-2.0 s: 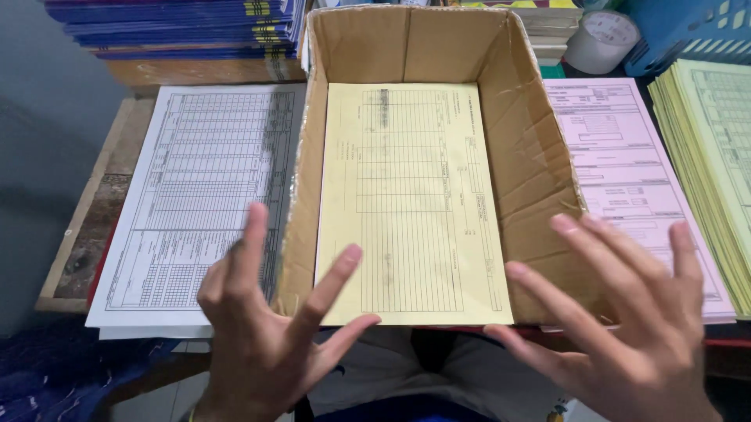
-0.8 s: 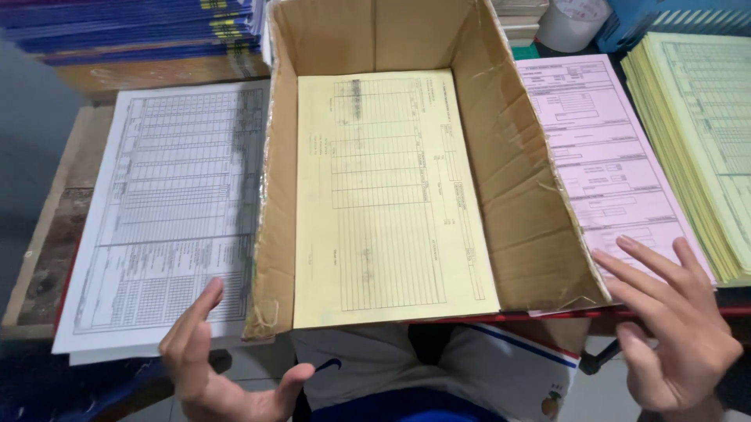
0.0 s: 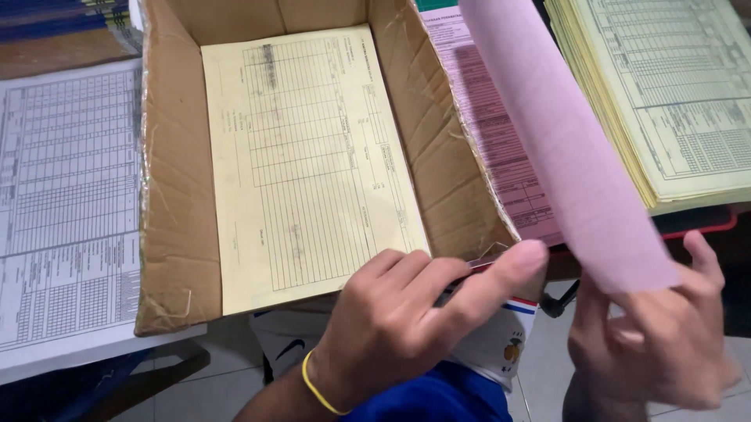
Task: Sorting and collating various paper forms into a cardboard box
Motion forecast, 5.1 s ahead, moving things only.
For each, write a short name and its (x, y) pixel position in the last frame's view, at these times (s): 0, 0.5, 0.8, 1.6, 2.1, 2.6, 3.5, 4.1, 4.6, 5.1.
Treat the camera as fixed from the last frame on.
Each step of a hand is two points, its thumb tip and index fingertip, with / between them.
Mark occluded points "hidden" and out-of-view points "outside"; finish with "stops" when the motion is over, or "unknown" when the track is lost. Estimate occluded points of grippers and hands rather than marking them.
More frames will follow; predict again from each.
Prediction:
pink form with boxed sections: (563, 141) (547, 174) (552, 193) (254, 211) (270, 208) (261, 174) (268, 180) stops
white form with tables: (68, 205) (68, 205) (68, 205) (68, 205) (68, 205) (68, 205) (67, 217) (115, 262) (264, 192) (294, 202)
left hand: (485, 264)/(522, 255) (482, 238)/(499, 285) (484, 243)/(527, 267) (194, 384)/(195, 349) (291, 334)/(287, 310) (268, 334)/(237, 330) (178, 357)/(79, 308) outside/(49, 419) (333, 313)/(347, 289) (377, 353)/(355, 296)
right hand: (597, 263)/(608, 292) (583, 291)/(558, 290) (589, 319)/(582, 312) (400, 349)/(381, 329) (376, 318)/(373, 310) (392, 283)/(399, 279) (386, 288)/(464, 249) (400, 289)/(474, 242) (410, 307)/(451, 261) (407, 307)/(415, 274)

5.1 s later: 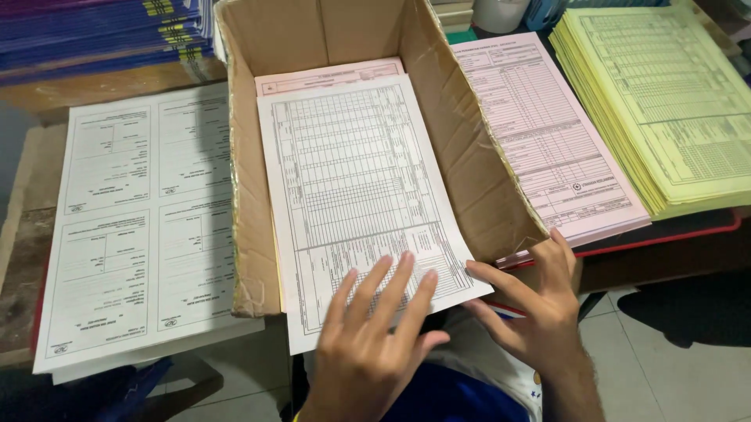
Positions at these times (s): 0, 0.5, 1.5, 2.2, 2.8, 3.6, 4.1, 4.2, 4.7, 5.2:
white form with tables: (358, 205) (357, 199) (362, 179) (362, 179) (362, 179) (362, 179) (362, 179) (362, 179) (362, 179) hidden
yellow form with grid tables: (669, 100) (669, 100) (669, 100) outside outside (482, 178) (357, 200) (358, 199) (354, 178) (344, 185)
left hand: (452, 327)/(432, 277) (344, 338)/(271, 336) (394, 335)/(364, 370) (582, 321)/(590, 325) (648, 257)/(670, 268) (366, 359)/(410, 315) (298, 347)/(309, 326) (320, 342)/(310, 320) (313, 311)/(296, 306) (366, 317)/(346, 311)
right hand: (465, 295)/(473, 264) (445, 311)/(463, 261) (686, 235)/(698, 173) (736, 220)/(724, 214) (708, 289)/(701, 285) (657, 294)/(624, 273) (485, 289)/(462, 278) (469, 292)/(455, 274) (445, 272)/(447, 263) (634, 257)/(632, 212)

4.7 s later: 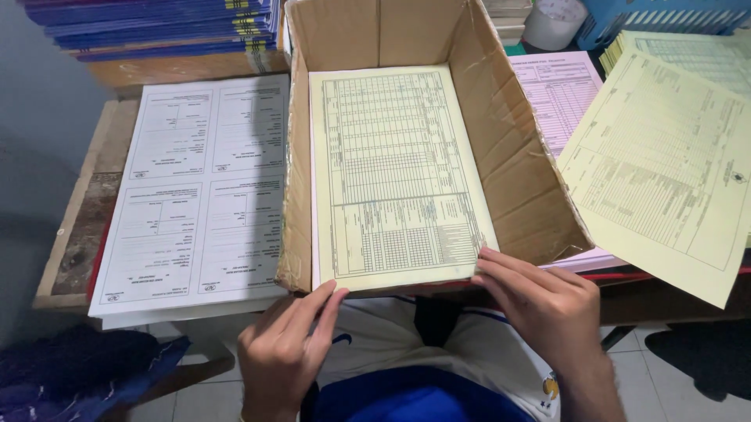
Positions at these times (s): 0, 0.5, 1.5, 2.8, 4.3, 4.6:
yellow form with emblem: (663, 170) (663, 170) outside (683, 113) stops
pink checklist form: (557, 105) (557, 105) (573, 176) (518, 176) (366, 181) (366, 181)
white four-panel form: (202, 188) (202, 188) (202, 188) (202, 188) (196, 191) (188, 198)
left hand: (346, 292)/(332, 285) (397, 304)/(380, 294) (638, 291)/(655, 288) (577, 313)/(579, 300) (252, 278)/(179, 241) (206, 284)/(182, 273)
right hand: (477, 272)/(480, 263) (674, 282)/(678, 236) outside (683, 289)/(666, 296) (497, 281)/(581, 257) (541, 282)/(555, 304)

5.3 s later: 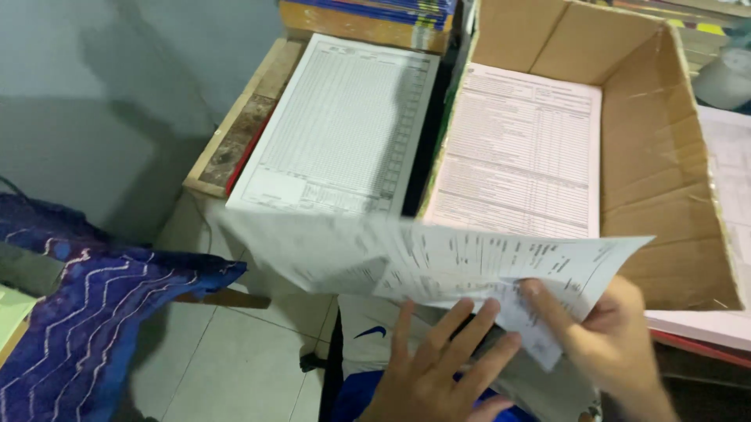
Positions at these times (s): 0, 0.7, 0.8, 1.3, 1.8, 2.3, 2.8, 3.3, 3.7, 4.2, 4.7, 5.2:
yellow form with emblem: outside outside outside outside outside outside outside outside (562, 200) (519, 170) (524, 177) (524, 177)
white four-panel form: (452, 264) (504, 230) (501, 226) (509, 186) (511, 175) (483, 177) (483, 177) (483, 177) (483, 177) hidden hidden hidden
pink form with grid tables: (730, 211) (730, 211) (730, 211) (730, 211) (730, 211) (730, 211) (730, 211) (730, 211) (730, 211) (730, 211) (730, 211) (699, 259)
left hand: (521, 405)/(513, 338) (489, 373)/(551, 268) (481, 346)/(542, 260) (495, 296)/(519, 231) (515, 291)/(534, 242) (602, 324)/(612, 298) outside (662, 344)/(679, 340) (454, 292)/(475, 282) (461, 299)/(440, 271) (449, 266)/(404, 210) (496, 332)/(460, 334)
right hand: (531, 292)/(527, 289) (538, 128)/(541, 107) (538, 134)/(536, 50) (556, 332)/(539, 210) (566, 336)/(561, 211) outside outside outside (617, 309)/(599, 295) (550, 308)/(558, 235) (665, 313)/(739, 282) (723, 356)/(717, 329)

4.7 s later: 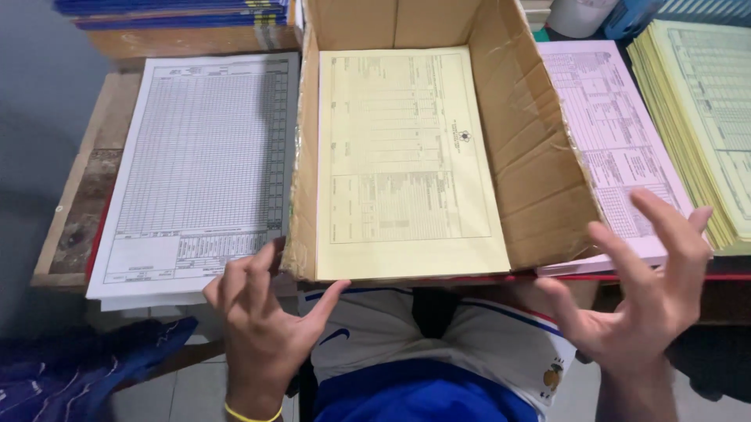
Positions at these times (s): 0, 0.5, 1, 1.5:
pink form with grid tables: (610, 147) (628, 185) (712, 200) (562, 200)
left hand: (347, 283)/(273, 245) (400, 345)/(367, 357) (607, 296)/(611, 296) (423, 348)/(438, 336)
right hand: (542, 279)/(592, 232) (614, 287)/(602, 265) outside (503, 391)/(468, 340)

